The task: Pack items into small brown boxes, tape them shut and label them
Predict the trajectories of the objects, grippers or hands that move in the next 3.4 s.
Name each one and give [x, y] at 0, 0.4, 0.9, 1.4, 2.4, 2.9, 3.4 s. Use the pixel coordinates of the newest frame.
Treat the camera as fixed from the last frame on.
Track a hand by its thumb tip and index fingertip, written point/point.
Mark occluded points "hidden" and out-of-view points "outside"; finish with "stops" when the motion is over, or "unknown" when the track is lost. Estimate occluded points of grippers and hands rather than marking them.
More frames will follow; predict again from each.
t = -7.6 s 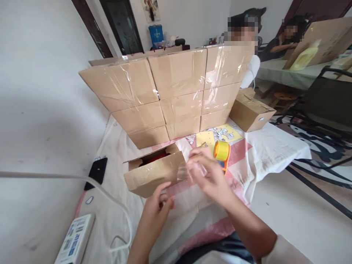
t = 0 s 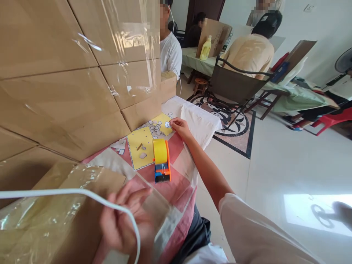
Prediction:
small white label sticker: [168, 124] [167, 129] [164, 130] [173, 122] [182, 117] [160, 160] [111, 186]
left hand: [132, 200]/[126, 187] [163, 125]/[160, 125] [163, 129]/[162, 135] [160, 130]/[156, 135] unknown
right hand: [169, 123]/[170, 123] [168, 128]/[168, 128] [167, 129]/[167, 130] [175, 120]/[175, 122] [187, 113]/[176, 123] [157, 160]/[161, 158] [108, 181]/[108, 174]

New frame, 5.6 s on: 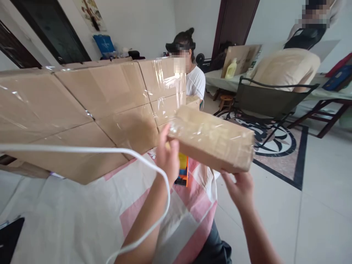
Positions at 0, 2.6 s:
small brown box with red contents: [212, 139] [191, 142]
left hand: [178, 140]/[176, 129] [144, 251]/[151, 250]
right hand: [222, 170]/[223, 168] [214, 248]/[216, 248]

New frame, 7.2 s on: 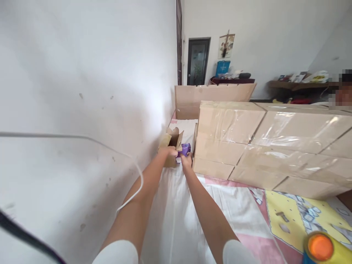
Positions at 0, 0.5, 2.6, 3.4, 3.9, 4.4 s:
small brown box with notched flaps: hidden [172, 179] [220, 251] outside outside outside
purple soft pack: [184, 151] hidden outside outside outside outside

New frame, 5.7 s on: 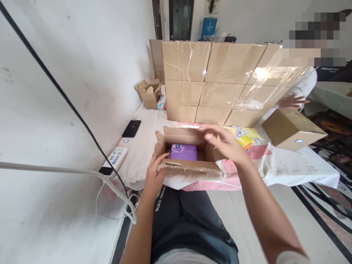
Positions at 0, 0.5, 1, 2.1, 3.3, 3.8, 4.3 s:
orange and blue tape dispenser with yellow roll: [245, 142] [245, 142] [245, 142] [245, 142] [239, 146] [238, 151] [234, 155]
small brown box with notched flaps: [190, 154] [189, 153] [189, 149] [189, 151] [188, 142] stops
left hand: [164, 163]/[168, 154] [168, 163]/[169, 154] [166, 162]/[150, 141] [161, 150]/[156, 140] [191, 151]/[189, 139] stops
right hand: [207, 133]/[200, 129] [220, 155]/[205, 144] [220, 157]/[207, 144] [213, 137]/[207, 137] [233, 142]/[240, 144] [233, 146]/[239, 144] [232, 155]/[230, 154]

